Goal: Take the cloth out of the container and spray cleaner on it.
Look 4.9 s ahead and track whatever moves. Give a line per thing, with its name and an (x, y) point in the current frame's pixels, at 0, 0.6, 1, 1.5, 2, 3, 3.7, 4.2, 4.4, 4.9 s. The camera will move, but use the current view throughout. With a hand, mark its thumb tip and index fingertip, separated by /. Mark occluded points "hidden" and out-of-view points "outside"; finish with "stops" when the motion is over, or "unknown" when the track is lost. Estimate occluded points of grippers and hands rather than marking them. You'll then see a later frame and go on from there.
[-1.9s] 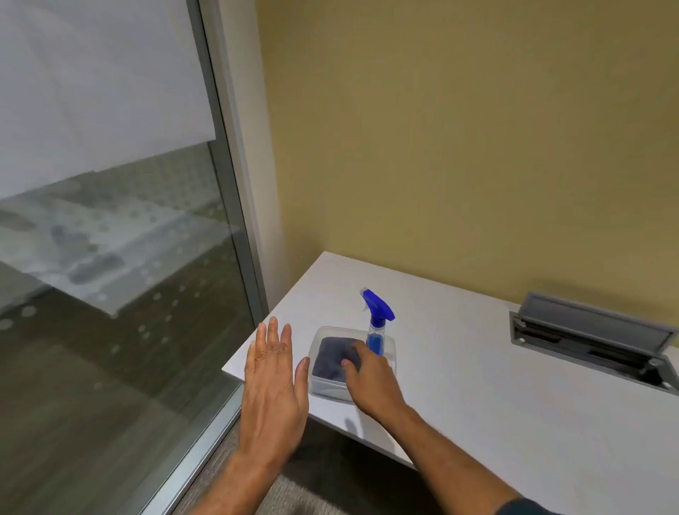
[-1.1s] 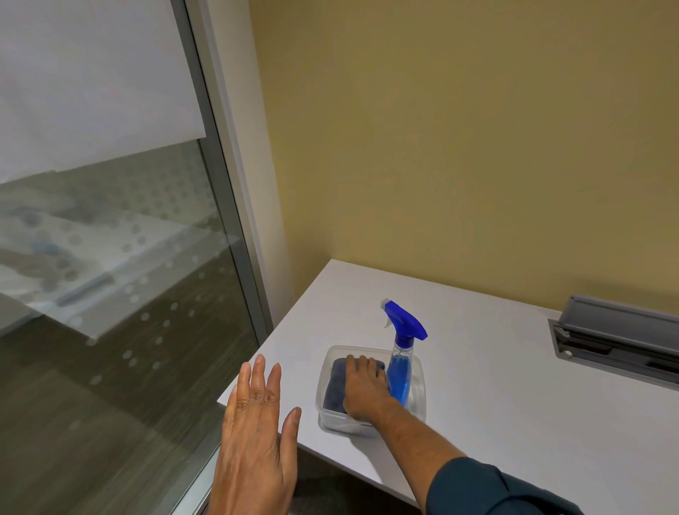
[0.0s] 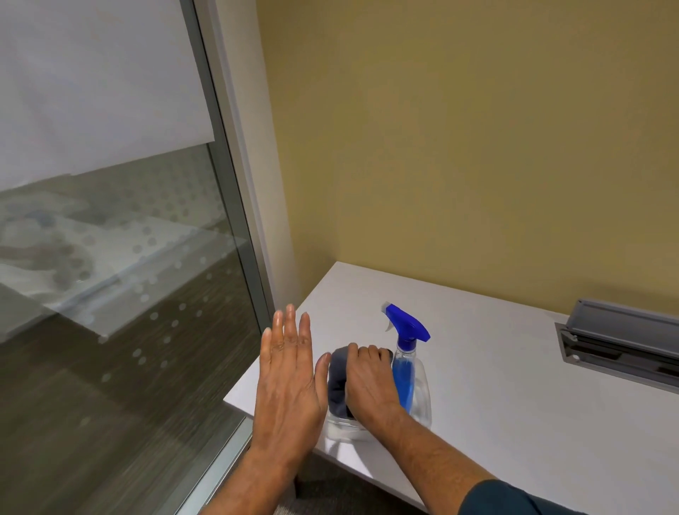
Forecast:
dark gray cloth: (344, 378) (342, 347) (337, 358) (327, 361) (313, 360) (306, 303) (300, 297) (294, 286) (288, 274) (271, 270)
blue spray bottle: (404, 362) (404, 362) (404, 362) (404, 362) (404, 362) (393, 353) (377, 327) (375, 332) (379, 342) (386, 347)
left hand: (325, 353)/(301, 312) (336, 337)/(324, 292) (351, 371)/(332, 334) (331, 357)/(327, 341) (316, 330)/(311, 332) (309, 285)/(300, 278) (300, 277)/(293, 272) (293, 269)/(287, 259) (288, 260)/(282, 251) (266, 255)/(261, 250)
right hand: (344, 386)/(359, 360) (339, 351)/(347, 329) (344, 361)/(346, 334) (338, 356)/(347, 319) (347, 352)/(352, 341) (372, 321)/(375, 307) (340, 275)/(350, 280) (329, 286)/(336, 288) (330, 303)/(336, 303) (346, 304)/(352, 305)

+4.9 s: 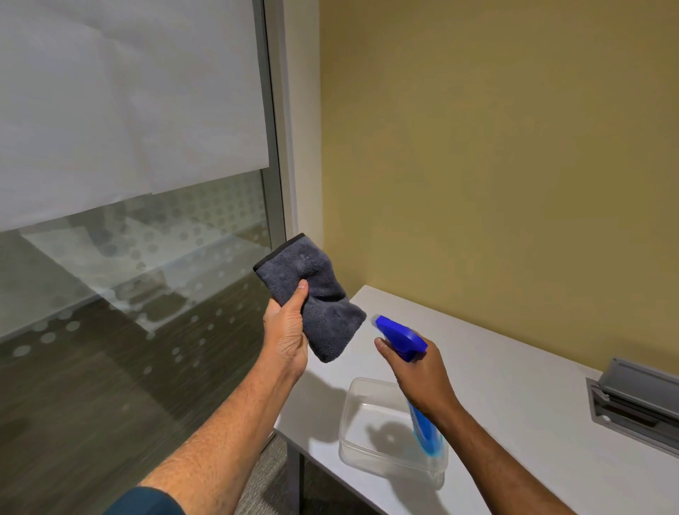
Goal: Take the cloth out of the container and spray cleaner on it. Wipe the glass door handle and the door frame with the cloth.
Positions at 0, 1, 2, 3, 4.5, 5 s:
dark gray cloth: (312, 297) (317, 325) (132, 345) hidden hidden hidden
blue spray bottle: (415, 389) (418, 403) (382, 460) hidden hidden hidden
left hand: (310, 284)/(305, 278) (313, 313)/(310, 301) (117, 302)/(140, 298) unknown
right hand: (378, 339)/(384, 340) (400, 366)/(412, 362) (161, 322)/(193, 311) unknown

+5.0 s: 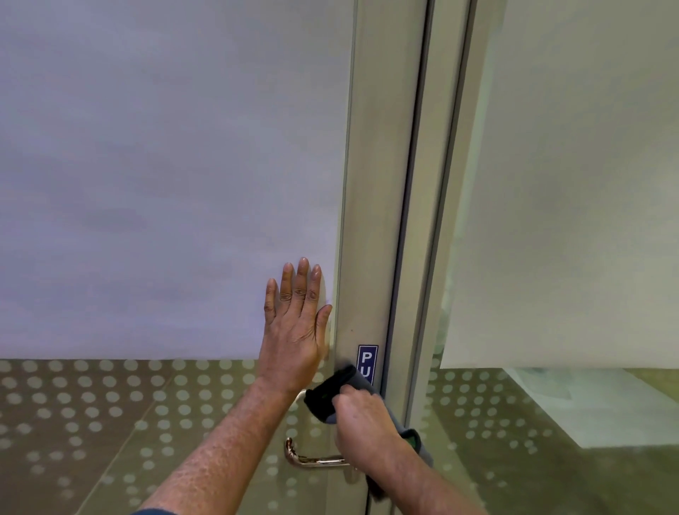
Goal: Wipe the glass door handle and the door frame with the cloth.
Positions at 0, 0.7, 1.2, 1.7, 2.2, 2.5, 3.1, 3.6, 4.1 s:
dark gray cloth: (342, 391) (386, 457) (346, 444) (309, 438) (286, 450) (318, 455) (327, 468) (329, 460) (355, 465)
right hand: (342, 416)/(334, 406) (387, 450)/(388, 428) (339, 458)/(345, 439) (301, 488)/(304, 456) (277, 458)/(275, 436) (287, 497)/(272, 488) (323, 448)/(316, 441) (332, 457)/(312, 441) (369, 486)/(364, 442)

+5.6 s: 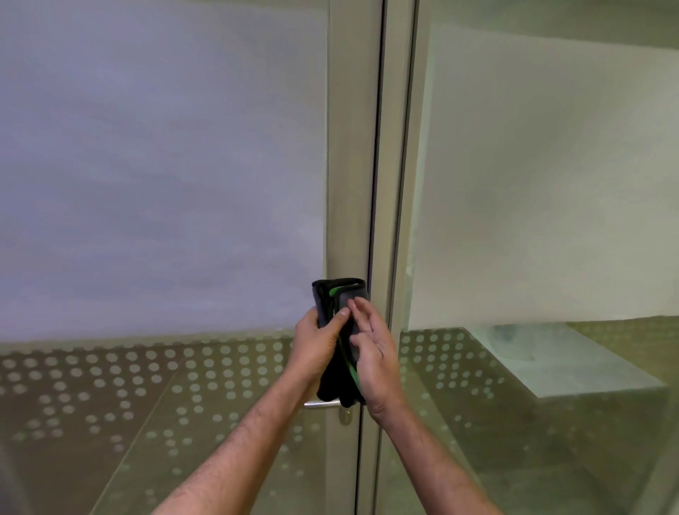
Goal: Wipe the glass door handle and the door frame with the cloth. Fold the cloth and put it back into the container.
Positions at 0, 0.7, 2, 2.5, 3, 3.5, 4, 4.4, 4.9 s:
dark gray cloth: (339, 342) (392, 395) outside outside outside outside outside outside outside
left hand: (347, 309)/(348, 307) (404, 364)/(391, 349) outside outside outside outside outside outside outside
right hand: (355, 339)/(351, 301) (408, 356)/(427, 340) outside outside outside outside outside outside outside

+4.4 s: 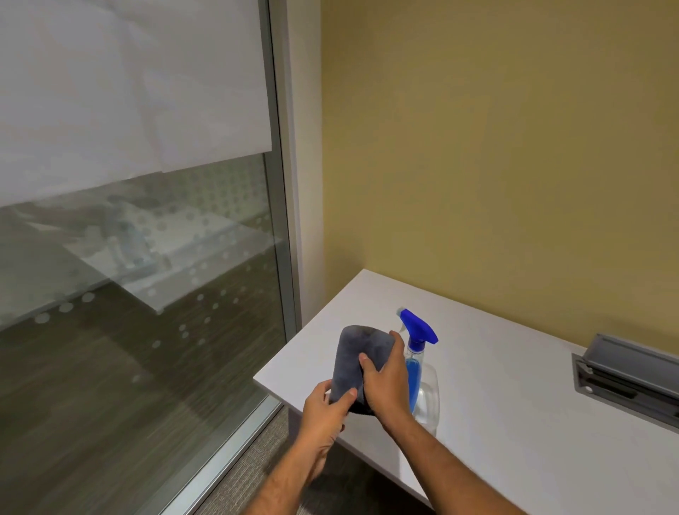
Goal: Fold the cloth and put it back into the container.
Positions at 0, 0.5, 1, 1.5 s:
left hand: (354, 387)/(342, 381) (355, 401)/(346, 373) (361, 419)/(359, 381) (361, 425)/(363, 394)
right hand: (362, 353)/(386, 332) (365, 360)/(386, 334) (365, 363)/(382, 365) (370, 379)/(375, 357)

